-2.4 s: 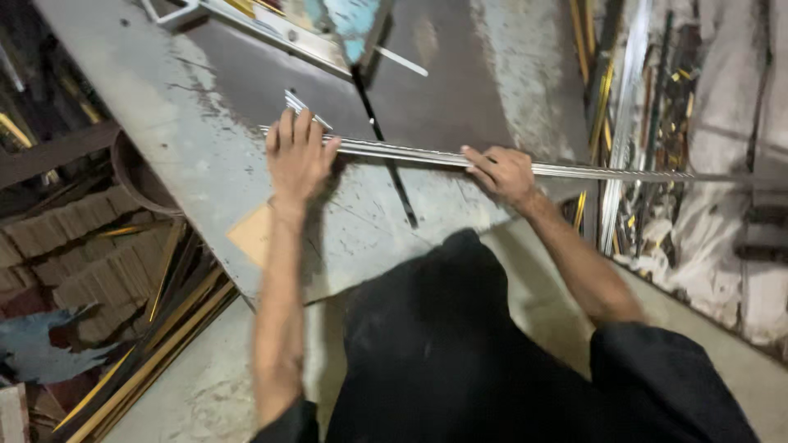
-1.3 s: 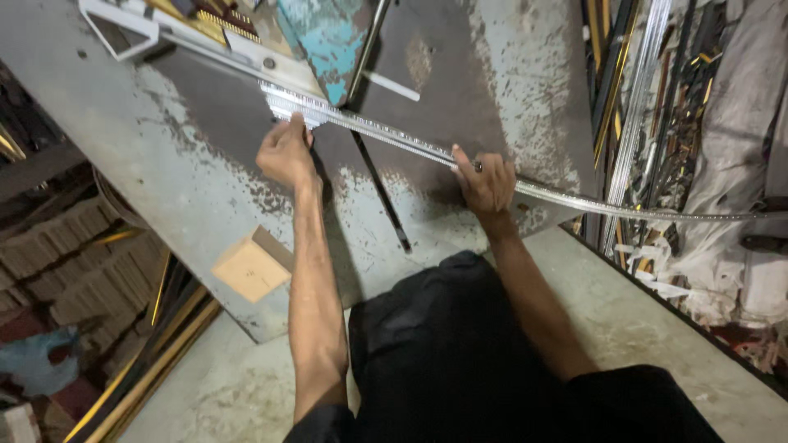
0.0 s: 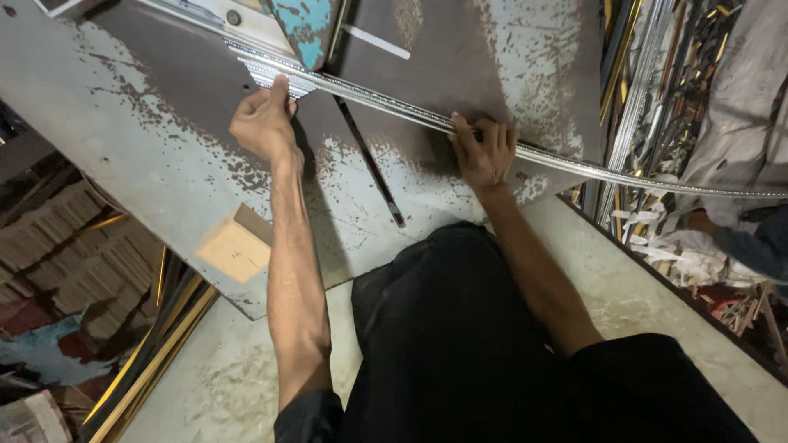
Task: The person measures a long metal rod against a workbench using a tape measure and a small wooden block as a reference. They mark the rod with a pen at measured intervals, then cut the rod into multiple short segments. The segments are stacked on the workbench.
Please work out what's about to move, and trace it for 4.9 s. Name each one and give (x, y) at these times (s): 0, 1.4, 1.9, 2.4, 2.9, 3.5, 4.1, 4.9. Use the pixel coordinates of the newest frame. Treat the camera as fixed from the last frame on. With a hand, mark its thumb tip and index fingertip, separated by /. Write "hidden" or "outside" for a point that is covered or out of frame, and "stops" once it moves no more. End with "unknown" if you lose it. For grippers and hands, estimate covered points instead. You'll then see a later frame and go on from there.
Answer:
bundle of long silver strips: (511, 149) (503, 140) (507, 145) (597, 184) (631, 134) stops
white triangular stop guide: (59, 5) (59, 5) (59, 5) (59, 5) (59, 5) outside outside outside
stack of short silver segments: (276, 76) (292, 74) (291, 70) (297, 73) (272, 126) (267, 116) stops
left hand: (280, 74)/(274, 88) (295, 77)/(290, 89) (295, 73)/(290, 85) (296, 80)/(291, 92) (261, 127)/(264, 154) outside outside outside
right hand: (452, 133)/(456, 114) (466, 132)/(468, 114) (464, 134)/(467, 115) (501, 225)/(501, 213) (315, 164)/(294, 131) (247, 110)/(255, 39) (241, 104)/(245, 33) (245, 106)/(252, 39)

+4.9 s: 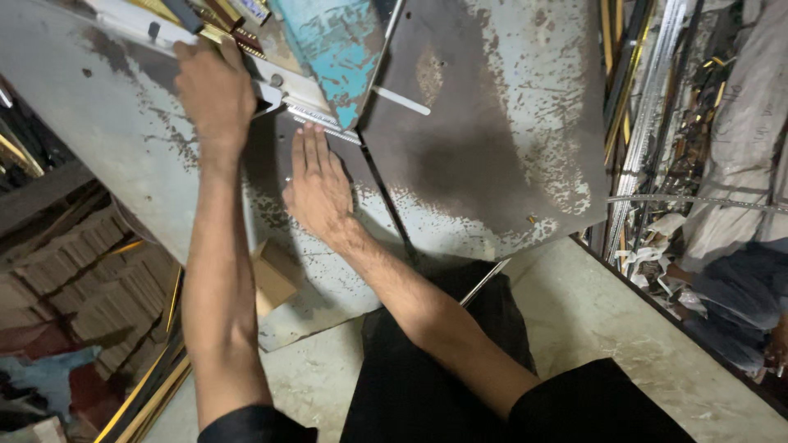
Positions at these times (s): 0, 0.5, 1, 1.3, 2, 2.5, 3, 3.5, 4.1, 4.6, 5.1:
bundle of long silver strips: (640, 198) (640, 198) (640, 198) (640, 198) (633, 218) (616, 225) (557, 271) (555, 230) (552, 225) (574, 221) (552, 214)
white triangular stop guide: (250, 94) (253, 86) (257, 89) (256, 137) stops
left hand: (232, 39)/(215, 48) (228, 39)/(216, 50) (230, 31)/(204, 42) (254, 98)/(224, 73) (297, 171)/(312, 125) (351, 227)/(318, 197) (449, 297)/(419, 275) (371, 236)/(360, 212) (340, 193)/(336, 158) (332, 204)/(320, 169) (343, 204)/(327, 171)
right hand: (292, 186)/(303, 132) (298, 181)/(307, 127) (301, 174)/(310, 126) (307, 185)/(309, 134) (483, 292)/(469, 281) (503, 274)/(503, 269) (440, 264)/(444, 256) (514, 237)/(507, 219) (511, 225)/(508, 207) (575, 239)/(563, 225) (524, 226)/(513, 205)

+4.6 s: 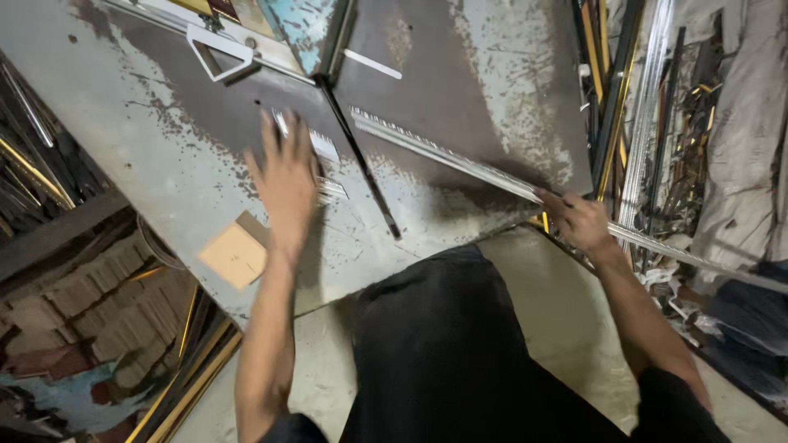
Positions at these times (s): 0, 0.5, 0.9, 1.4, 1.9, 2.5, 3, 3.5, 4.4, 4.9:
bundle of long silver strips: (566, 207) (540, 197) (539, 192) (559, 208) (515, 189) (552, 189) (513, 184) (569, 200) (508, 178) (545, 197)
left hand: (314, 149)/(304, 114) (326, 153)/(312, 121) (325, 137)/(315, 106) (332, 155)/(319, 125) (330, 136)/(320, 104) (336, 162)/(325, 133) (338, 136)/(330, 104) (343, 171)/(333, 141) (327, 123)/(322, 95) (339, 152)/(327, 122)
right hand: (556, 203)/(542, 187) (505, 191)/(492, 168) (504, 180)/(480, 167) (481, 191)/(472, 169) (457, 171)/(443, 153) (521, 196)/(513, 173) (477, 179)/(466, 155) (482, 179)/(478, 158) (487, 172)/(484, 153) (481, 175)/(477, 157)

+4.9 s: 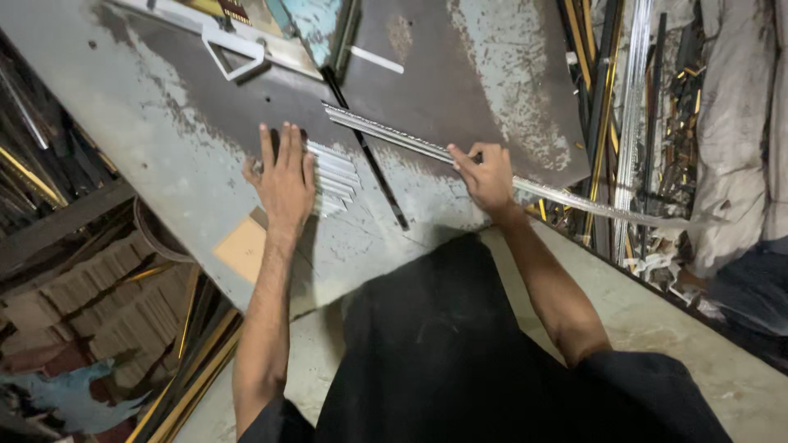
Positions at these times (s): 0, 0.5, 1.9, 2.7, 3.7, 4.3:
bundle of long silver strips: (517, 182) (475, 162) (512, 165) (519, 186) (513, 177) (499, 173)
left hand: (310, 153)/(295, 124) (311, 127)/(302, 98) (310, 156)/(299, 132) (302, 131)/(293, 103) (299, 128)/(290, 102) (310, 149)/(293, 119)
right hand: (455, 166)/(449, 149) (456, 162)/(454, 142) (454, 156)/(452, 137) (460, 170)/(457, 151) (457, 162)/(451, 141) (441, 159)/(429, 140)

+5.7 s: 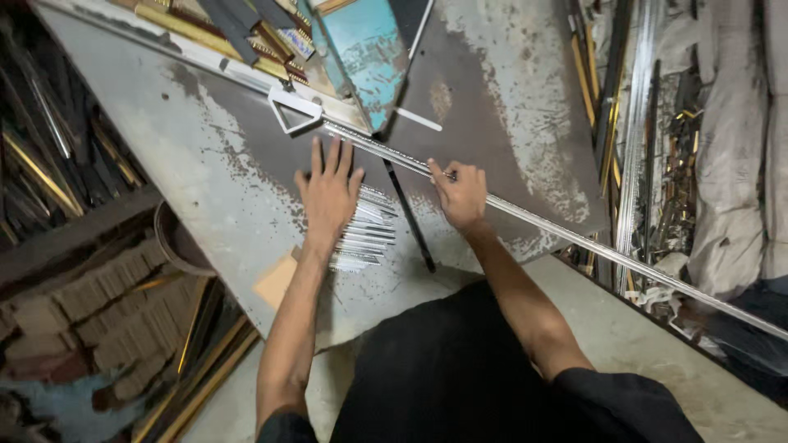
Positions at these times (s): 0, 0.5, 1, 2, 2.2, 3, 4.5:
bundle of long silver strips: (548, 226) (564, 232) (539, 224) (559, 243) (544, 232) (575, 239) (528, 229)
left hand: (360, 170)/(346, 139) (334, 165)/(326, 136) (344, 177)/(332, 149) (340, 182)/(329, 156) (342, 179)/(331, 150) (350, 192)/(334, 165) (351, 176)/(343, 147)
right hand: (435, 180)/(431, 163) (487, 203)/(488, 185) (455, 196)/(449, 175) (479, 220)/(475, 198) (440, 197)/(435, 175) (558, 236)/(552, 218) (471, 214)/(460, 192)

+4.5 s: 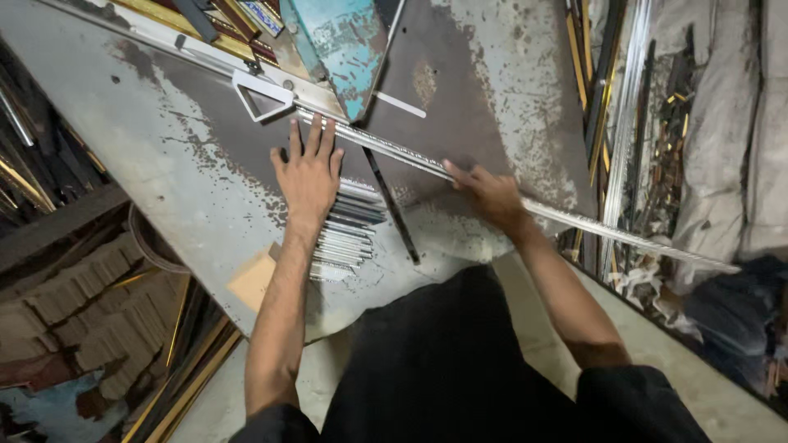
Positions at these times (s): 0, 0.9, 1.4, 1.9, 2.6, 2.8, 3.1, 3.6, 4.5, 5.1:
bundle of long silver strips: (517, 199) (526, 193) (557, 208) (513, 198) (525, 189) (510, 187) (490, 177) (514, 194) (494, 191) (447, 168)
left hand: (340, 149)/(332, 120) (336, 146)/(324, 116) (327, 155)/(316, 128) (338, 154)/(327, 125) (333, 153)/(315, 125) (338, 150)/(323, 119) (323, 128)/(311, 101) (334, 165)/(317, 139) (330, 166)/(318, 143) (316, 128)/(305, 102)
right hand: (461, 187)/(450, 165) (471, 183)/(460, 162) (528, 204)/(526, 180) (471, 191)/(464, 164) (503, 189)/(497, 167) (483, 185)/(473, 164) (505, 195)/(502, 166) (503, 200)/(498, 179) (512, 203)/(510, 183) (512, 205)/(512, 178)

